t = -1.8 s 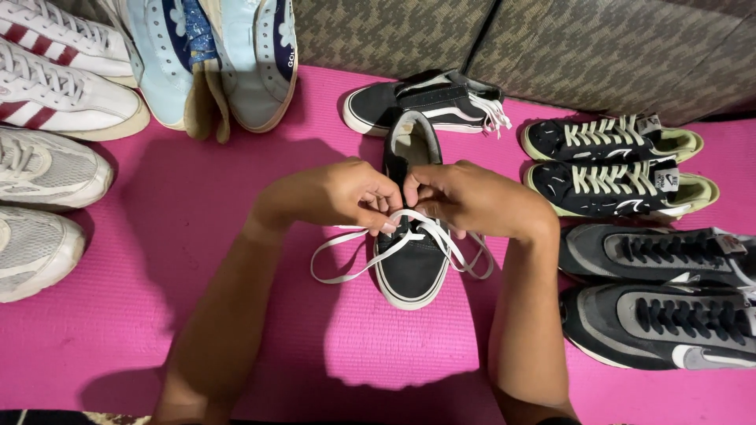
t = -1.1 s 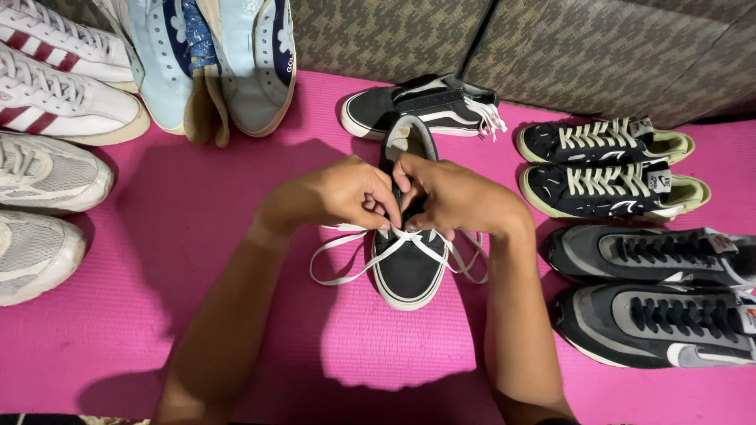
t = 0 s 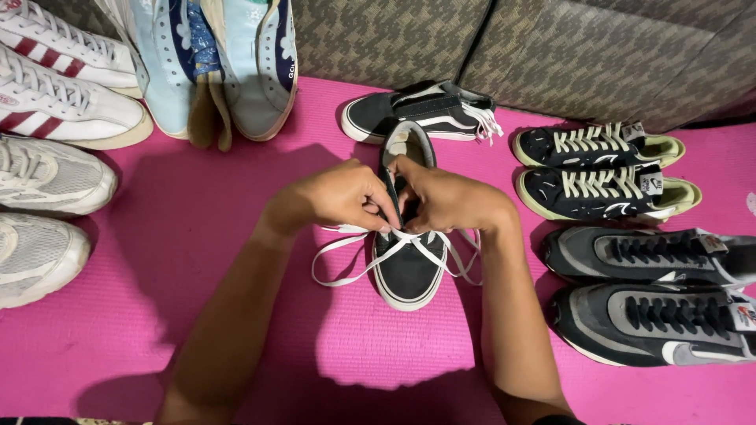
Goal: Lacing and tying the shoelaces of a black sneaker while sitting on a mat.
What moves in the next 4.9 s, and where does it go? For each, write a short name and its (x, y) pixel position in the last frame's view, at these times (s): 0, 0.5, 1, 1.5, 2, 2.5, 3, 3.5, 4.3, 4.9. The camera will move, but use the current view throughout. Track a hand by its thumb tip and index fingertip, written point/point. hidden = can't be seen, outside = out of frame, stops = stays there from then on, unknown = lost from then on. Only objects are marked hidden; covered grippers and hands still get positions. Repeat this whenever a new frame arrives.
white shoelace: (408, 237) (407, 240) (406, 237) (408, 229) (411, 236) (414, 229) (412, 233) (404, 230) (389, 223) (382, 217)
left hand: (383, 232)/(394, 229) (383, 229)/(404, 198) (402, 204)/(399, 208) (397, 203)/(404, 204) (394, 245)/(412, 228) (406, 227)/(409, 228) (392, 236)/(395, 228) (391, 200)/(393, 204) (338, 180)/(338, 191) (295, 141)/(282, 152)
right hand: (410, 228)/(386, 180) (412, 231)/(401, 187) (416, 217)/(406, 185) (479, 177)/(477, 134) (513, 169)/(514, 152) (492, 189)/(487, 170) (432, 233)/(417, 221) (448, 204)/(440, 190) (392, 203)/(380, 184) (408, 223)/(392, 224)

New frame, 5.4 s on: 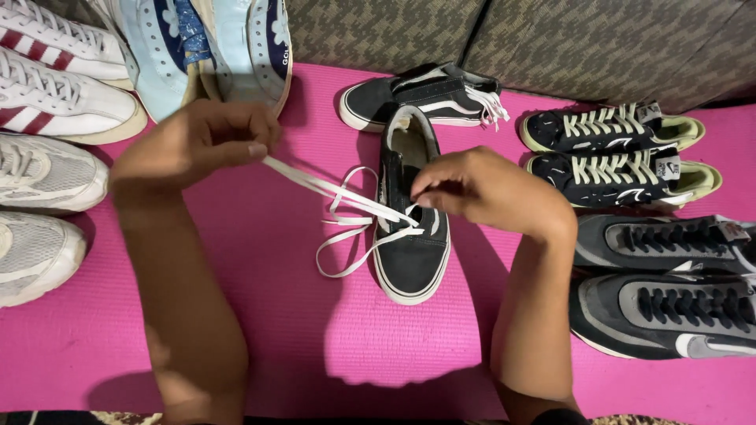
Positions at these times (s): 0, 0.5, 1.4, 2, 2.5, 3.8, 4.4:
white shoelace: (380, 213) (380, 216) (380, 215) (401, 225) (408, 223) stops
left hand: (267, 153)/(262, 162) (259, 155)/(259, 161) (281, 141)/(285, 141) (408, 210)/(403, 200) (402, 215)/(405, 209) (401, 216)/(402, 210) (406, 205)/(409, 206)
right hand: (421, 209)/(408, 202) (417, 224)/(403, 235) (421, 199)/(410, 193) (422, 202)/(411, 199) (459, 197)/(444, 193) (437, 210)/(420, 200) (438, 202)/(419, 188)

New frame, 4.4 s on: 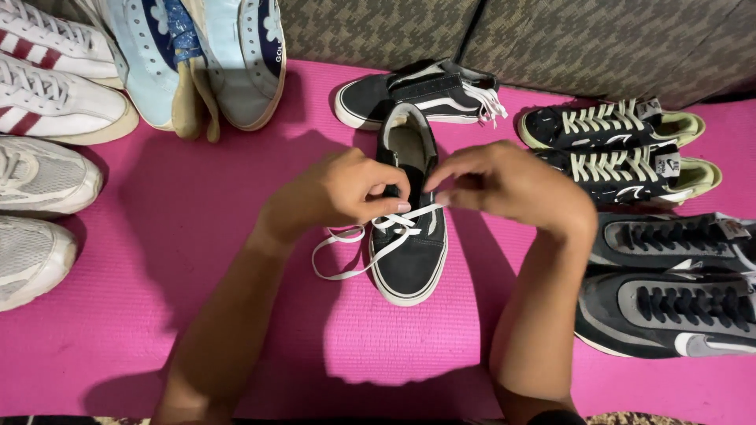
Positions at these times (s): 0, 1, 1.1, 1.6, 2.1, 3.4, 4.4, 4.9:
left hand: (403, 206)/(407, 206) (378, 210)/(383, 206) (374, 220)/(376, 216) (378, 220)/(383, 215) (388, 226)/(391, 216) (405, 177)/(400, 169) (410, 175)/(405, 167) (425, 180)/(424, 172)
right hand: (436, 203)/(417, 188) (418, 216)/(406, 214) (418, 215)/(405, 212) (431, 218)/(421, 213) (464, 209)/(450, 202) (455, 155)/(447, 150) (427, 174)/(423, 165) (429, 174)/(421, 162)

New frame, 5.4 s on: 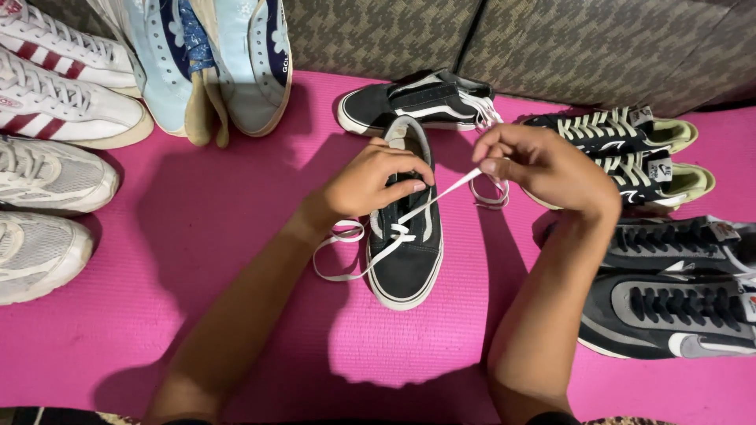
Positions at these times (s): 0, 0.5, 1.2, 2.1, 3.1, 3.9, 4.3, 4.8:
white shoelace: (402, 229) (402, 229) (401, 229) (358, 191) (430, 225) (446, 228) (429, 222) (409, 240)
left hand: (426, 184)/(432, 182) (425, 185)/(431, 181) (435, 218)/(441, 127) (301, 71)/(313, 84) (422, 222)/(430, 225) (421, 239)/(425, 244) (415, 233)/(422, 234) (381, 258)/(375, 258)
right hand: (482, 172)/(473, 164) (495, 198)/(492, 175) (453, 182)/(455, 162) (402, 247)/(390, 247) (538, 228)/(554, 181) (719, 75)/(641, 68) (442, 229)/(423, 206) (464, 222)/(456, 218)

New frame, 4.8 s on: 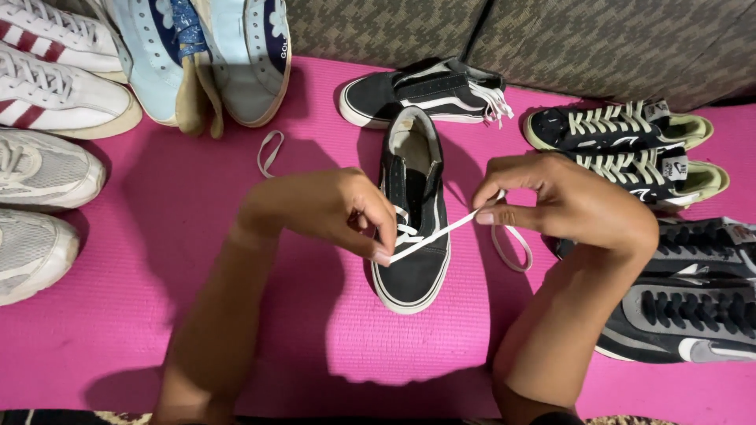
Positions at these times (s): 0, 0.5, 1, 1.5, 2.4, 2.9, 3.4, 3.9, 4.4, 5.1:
white shoelace: (417, 244) (414, 222) (418, 244) (406, 237) (405, 239) (382, 215) (384, 215) (394, 240) stops
left hand: (387, 264)/(381, 263) (380, 228)/(401, 222) (426, 231)/(431, 236) (418, 234)/(412, 236) (447, 235)/(446, 223) (343, 201)/(343, 209) (271, 199)/(280, 212) (416, 204)/(404, 211) (412, 223)/(387, 230) (412, 227)/(381, 234)
right hand: (476, 226)/(466, 221) (534, 211)/(521, 212) (461, 224)/(451, 219) (450, 221)/(441, 220) (458, 219)/(448, 218) (492, 189)/(470, 188) (495, 192)/(477, 192) (455, 233)/(438, 229) (451, 231)/(432, 244) (438, 231)/(422, 237)

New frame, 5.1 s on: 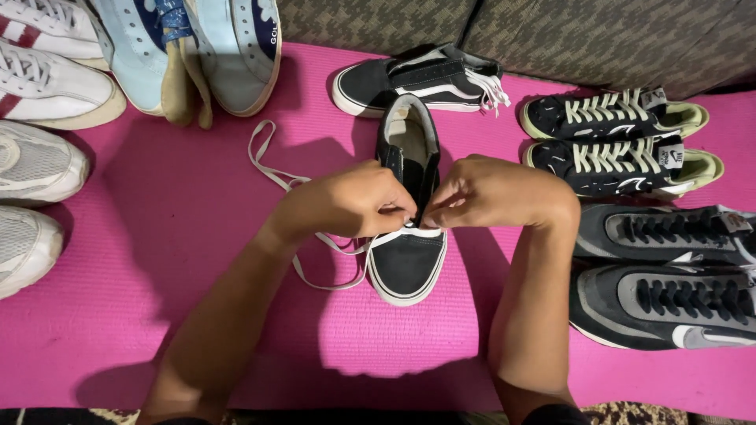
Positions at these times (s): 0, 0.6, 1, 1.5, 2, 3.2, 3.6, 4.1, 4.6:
white shoelace: (390, 236) (390, 236) (385, 238) (382, 240) (357, 260) (388, 227) (387, 228) (390, 228) (378, 197)
left hand: (408, 217)/(376, 224) (409, 213)/(381, 223) (404, 213)/(375, 221) (411, 214)/(390, 225) (409, 215)/(398, 227) (354, 152)/(360, 149) (411, 162)/(419, 170) (391, 112)/(391, 122) (74, 20)/(81, 18)
right hand: (434, 221)/(418, 228) (438, 229)/(412, 227) (431, 227)/(428, 217) (427, 226)/(422, 206) (428, 224)/(423, 203) (434, 221)/(409, 193) (431, 215)/(415, 205) (434, 213)/(418, 209) (448, 211)/(432, 206)

